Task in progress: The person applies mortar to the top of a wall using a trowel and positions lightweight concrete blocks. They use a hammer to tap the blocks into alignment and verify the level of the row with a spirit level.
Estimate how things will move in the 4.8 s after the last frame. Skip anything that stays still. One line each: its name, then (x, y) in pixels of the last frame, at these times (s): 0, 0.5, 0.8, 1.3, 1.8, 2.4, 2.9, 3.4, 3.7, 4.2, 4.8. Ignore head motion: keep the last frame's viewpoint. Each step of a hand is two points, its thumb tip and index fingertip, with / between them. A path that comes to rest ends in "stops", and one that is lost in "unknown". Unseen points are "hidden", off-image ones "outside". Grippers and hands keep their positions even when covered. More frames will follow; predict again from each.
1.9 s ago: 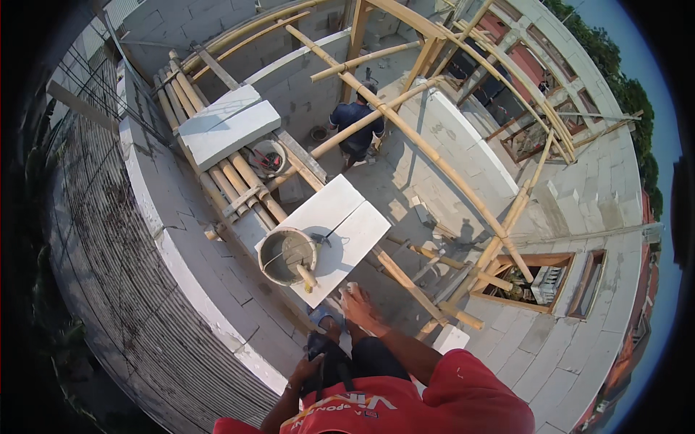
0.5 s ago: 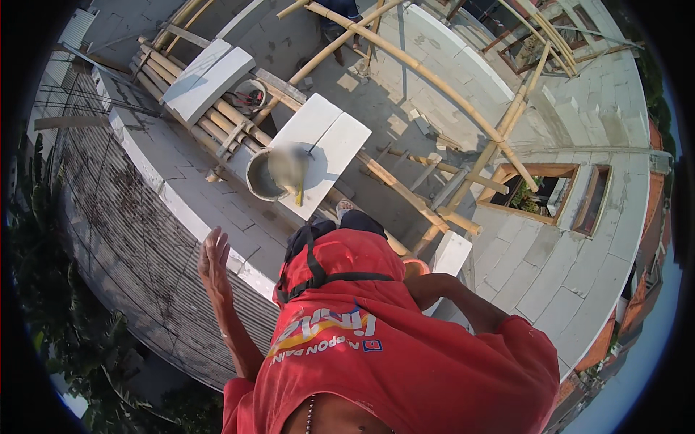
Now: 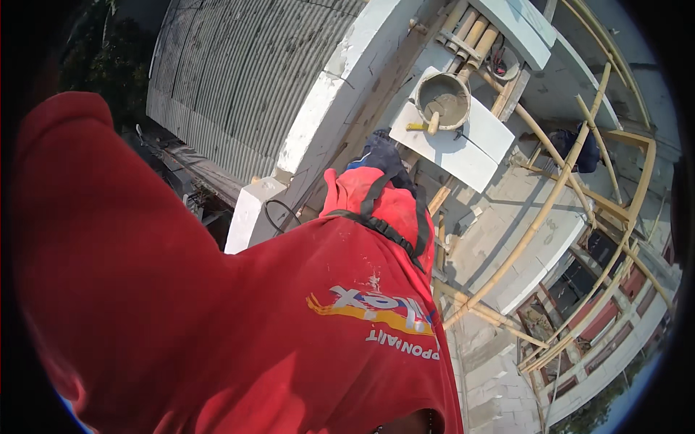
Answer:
wooden-handled trowel: (435, 117) (435, 117) (435, 117) (435, 117) (440, 120) (455, 113) (450, 117) (444, 126) (396, 140) (294, 180) (313, 128)
right hand: (410, 296)/(413, 296) (441, 277)/(445, 276) (451, 279)/(455, 276) (464, 210)/(464, 219) (437, 128)/(449, 138) (462, 134)/(467, 134) (454, 140)/(458, 149) (444, 149)/(442, 147) (411, 168)/(409, 163) (325, 202)/(319, 185) (347, 145)/(333, 127)

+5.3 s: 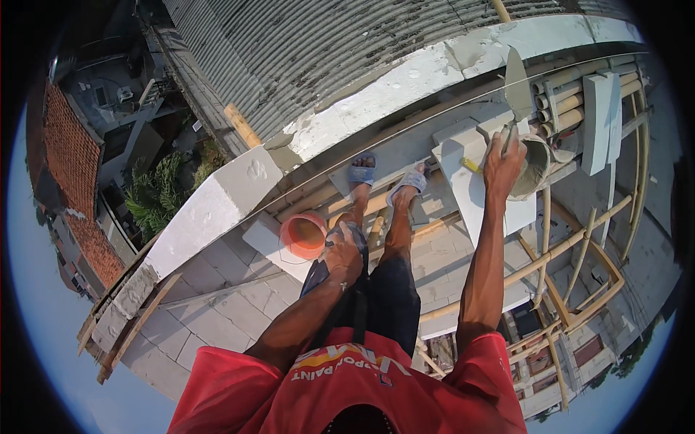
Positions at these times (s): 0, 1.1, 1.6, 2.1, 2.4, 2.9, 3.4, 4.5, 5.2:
wooden-handled trowel: (517, 103) (518, 177) (515, 181) (320, 164) (344, 133) (320, 145) (481, 134) (525, 189) (447, 80)
right hand: (497, 135)/(516, 125) (507, 194)/(505, 202) (506, 211)/(495, 202) (347, 208)/(354, 189) (369, 185)/(377, 159) (351, 189)/(356, 164) (468, 177)/(480, 168) (511, 217)/(501, 209) (472, 135)/(471, 105)

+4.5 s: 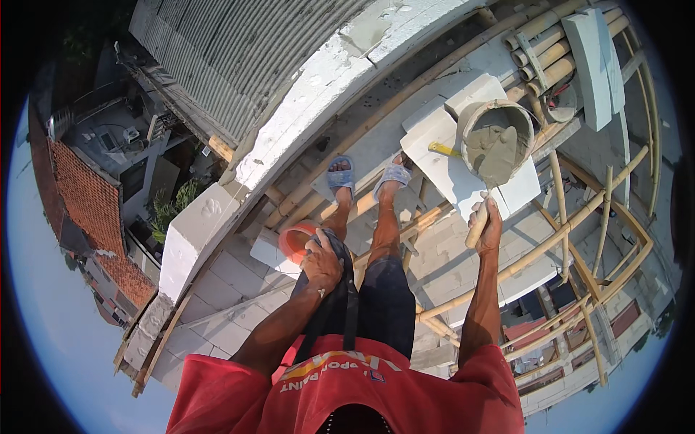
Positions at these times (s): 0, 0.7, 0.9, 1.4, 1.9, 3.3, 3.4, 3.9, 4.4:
wooden-handled trowel: (495, 168) (349, 77) (377, 48) outside (393, 45) outside outside outside (517, 172)
right hand: (491, 201)/(482, 193) (395, 126)/(383, 93) (419, 100)/(411, 69) (455, 19)/outside (415, 64)/(403, 78) (472, 5)/outside (468, 6)/(477, 7) outside (519, 187)/(510, 192)

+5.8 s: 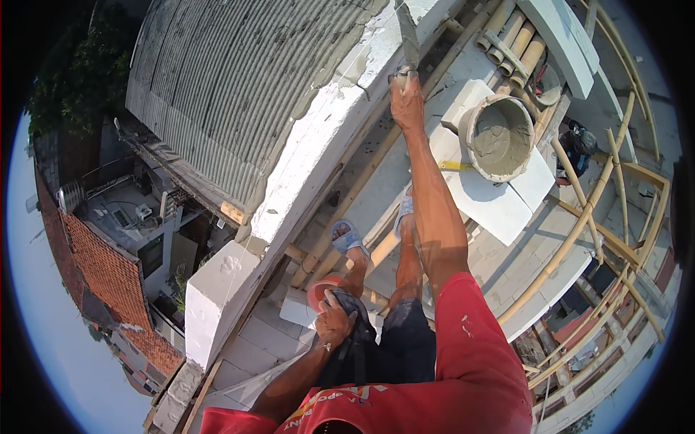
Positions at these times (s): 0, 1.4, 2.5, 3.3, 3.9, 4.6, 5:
wooden-handled trowel: (409, 49) (497, 154) (398, 205) (498, 157) (335, 176) (296, 217) (378, 251)
right hand: (388, 81)/(401, 74) (499, 178)/(491, 191) (394, 242)/(392, 231) (496, 182)/(491, 186) (334, 214)/(335, 200) (313, 247)/(309, 241) (392, 273)/(395, 260)

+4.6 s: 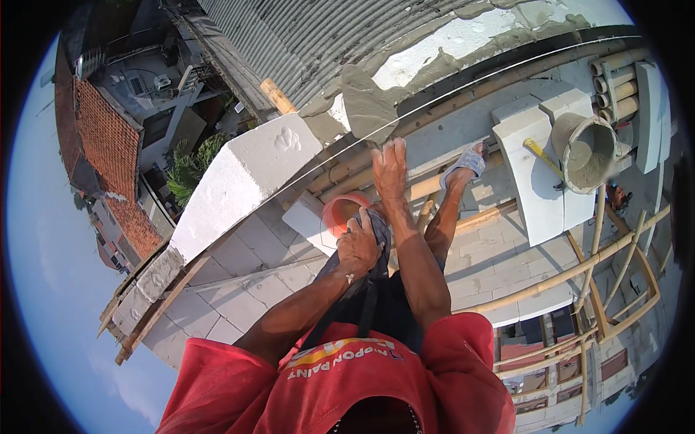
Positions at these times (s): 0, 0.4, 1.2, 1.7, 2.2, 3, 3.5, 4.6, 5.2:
wooden-handled trowel: (372, 117) (446, 192) (570, 160) (579, 167) (519, 140) (339, 157) (357, 201) (575, 151) (575, 151)
left hand: (382, 245)/(358, 210) (386, 248)/(361, 214) (394, 256)/(370, 217) (391, 251)/(369, 211) (393, 249)/(366, 215) (393, 255)/(373, 232) (394, 271)/(374, 254) (412, 264)/(381, 236) (420, 245)/(389, 229)
right hand: (377, 158)/(376, 149) (451, 222)/(459, 210) (569, 177)/(569, 187) (569, 195)/(565, 193) (517, 188)/(508, 174) (344, 214)/(349, 194) (373, 248)/(375, 225) (577, 221)/(559, 216) (598, 173)/(611, 180)

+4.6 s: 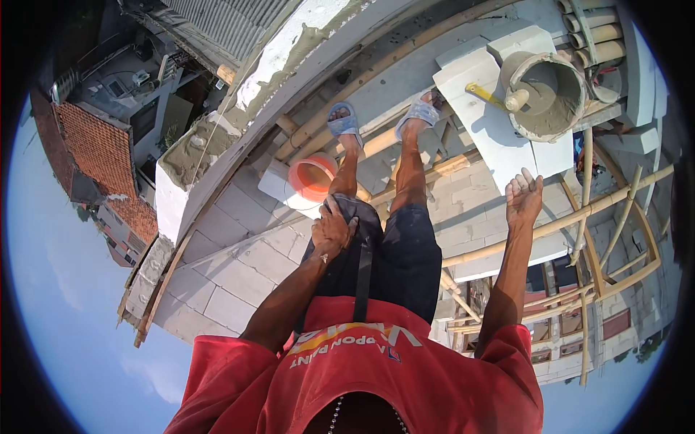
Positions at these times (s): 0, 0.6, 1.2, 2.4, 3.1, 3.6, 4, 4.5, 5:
grey mortar bucket: (544, 97) (544, 97) (555, 92) (568, 30) hidden hidden hidden hidden hidden
yellow-handled hammer: (492, 100) (492, 100) (492, 100) (492, 100) (492, 100) (531, 100) (545, 89) stops
left hand: (356, 221)/(325, 197) (356, 203)/(329, 191) (364, 149)/(348, 141) (345, 114)/(333, 119) (443, 88)/(421, 81) (503, 66)/(484, 55) (474, 33)/(449, 25) (471, 56)/(448, 52) (456, 61)/(422, 59)
right hand: (539, 175)/(519, 168) (566, 121)/(587, 130) (596, 113)/(594, 126) (600, 28)/(592, 26) (552, 105)/(552, 117) (545, 114)/(543, 123) (523, 190)/(515, 197) (493, 195)/(482, 200) (493, 190)/(499, 197)

